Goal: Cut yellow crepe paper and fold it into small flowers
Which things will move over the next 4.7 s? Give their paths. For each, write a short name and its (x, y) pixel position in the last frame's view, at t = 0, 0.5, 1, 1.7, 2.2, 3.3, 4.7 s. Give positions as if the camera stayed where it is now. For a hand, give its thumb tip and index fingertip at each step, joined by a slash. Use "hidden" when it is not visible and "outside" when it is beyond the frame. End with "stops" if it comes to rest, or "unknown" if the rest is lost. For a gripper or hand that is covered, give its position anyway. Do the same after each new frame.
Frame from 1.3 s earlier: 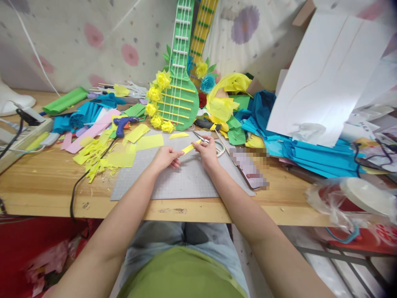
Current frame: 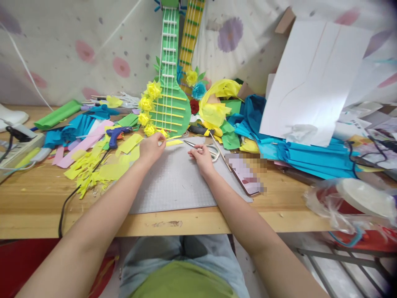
folded yellow crepe paper strip: (163, 135) (162, 131) (165, 137) (171, 148) stops
yellow crepe paper rectangle: (136, 151) (136, 151) (138, 151) (164, 164) (166, 165) (169, 164) (172, 164)
left hand: (165, 142)/(164, 141) (168, 144)/(171, 144) (166, 150)/(168, 142) (172, 172)/(171, 163) (170, 170)/(166, 154) (164, 166)/(166, 165) (166, 167)/(168, 160)
right hand: (192, 149)/(196, 148) (191, 150)/(194, 148) (192, 148)/(195, 149) (179, 166)/(179, 156) (177, 165)/(173, 160) (180, 148)/(181, 150) (186, 165)/(179, 158)

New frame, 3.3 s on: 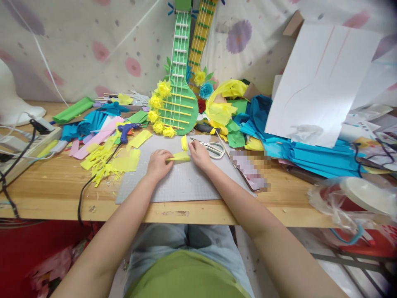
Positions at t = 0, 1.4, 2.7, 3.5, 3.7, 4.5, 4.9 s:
left hand: (172, 160)/(174, 160) (174, 162)/(176, 155) (173, 154)/(168, 148) (173, 154)/(170, 151) (173, 154)/(172, 154) (179, 157)/(173, 154) (179, 158)/(172, 154)
right hand: (188, 144)/(188, 146) (193, 161)/(186, 154) (191, 156)/(192, 146) (191, 153)/(189, 150) (190, 153)/(189, 152) (182, 157)/(189, 152) (196, 156)/(193, 152)

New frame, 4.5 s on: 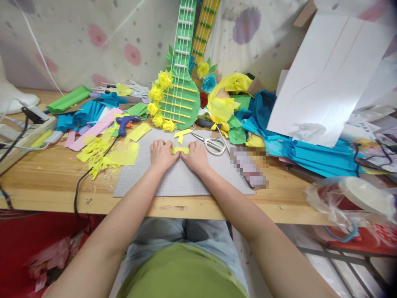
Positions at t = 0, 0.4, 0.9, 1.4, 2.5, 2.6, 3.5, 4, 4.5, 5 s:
left hand: (179, 152)/(172, 148) (179, 152)/(172, 149) (176, 152)/(168, 147) (166, 148)/(166, 146) (182, 152)/(178, 150) (182, 153)/(177, 151) (175, 155)/(176, 155) (174, 156)/(174, 155) (174, 156)/(174, 155) (176, 153)/(174, 155)
right hand: (182, 152)/(188, 147) (196, 151)/(193, 147) (187, 153)/(185, 149) (187, 152)/(185, 150) (188, 151)/(184, 147) (188, 152)/(184, 149) (184, 157)/(180, 157) (182, 153)/(181, 149) stops

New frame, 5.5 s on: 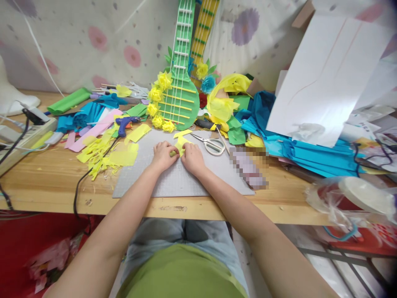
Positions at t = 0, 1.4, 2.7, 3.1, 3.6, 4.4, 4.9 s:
left hand: (178, 155)/(177, 154) (165, 152)/(172, 140) (176, 155)/(174, 157) (175, 153)/(173, 156) (175, 154)/(173, 156) (179, 154)/(178, 154) (168, 154)/(173, 150)

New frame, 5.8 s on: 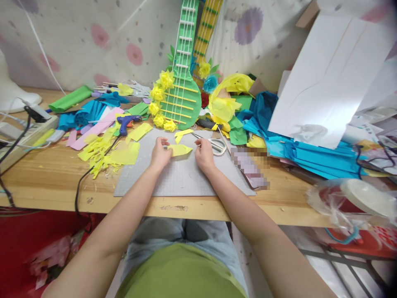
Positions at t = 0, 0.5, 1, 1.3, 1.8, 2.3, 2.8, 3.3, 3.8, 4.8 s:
yellow crepe paper rectangle: (179, 151) (181, 149) (184, 148) (184, 148) (184, 148) (184, 147) (185, 146) (185, 147) (186, 148) (185, 144)
left hand: (171, 150)/(167, 141) (172, 150)/(173, 144) (177, 155)/(180, 155) (178, 156)/(180, 156) (177, 157)/(179, 155) (180, 152)/(178, 155) (181, 153)/(182, 152) (183, 153)/(183, 153) (176, 153)/(180, 149) (182, 157)/(188, 150)
right hand: (200, 150)/(193, 143) (187, 153)/(182, 154) (191, 155)/(186, 156) (190, 156)/(184, 155) (187, 154)/(186, 150) (189, 153)/(188, 147) (189, 153)/(189, 149) stops

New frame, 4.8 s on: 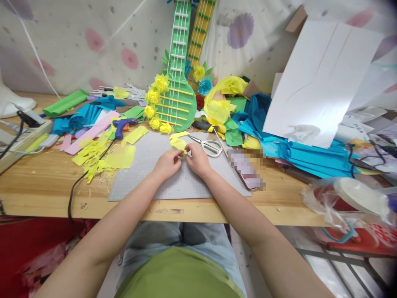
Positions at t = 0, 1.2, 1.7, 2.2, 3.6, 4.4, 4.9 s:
yellow crepe paper rectangle: (181, 147) (179, 150) (179, 150) (178, 151) (178, 150) (177, 151) (174, 153)
left hand: (178, 159)/(184, 153) (177, 157)/(180, 149) (179, 155)/(178, 149) (178, 156)/(176, 149) (177, 155)/(176, 150) (176, 157)/(176, 153) (161, 154)/(166, 150)

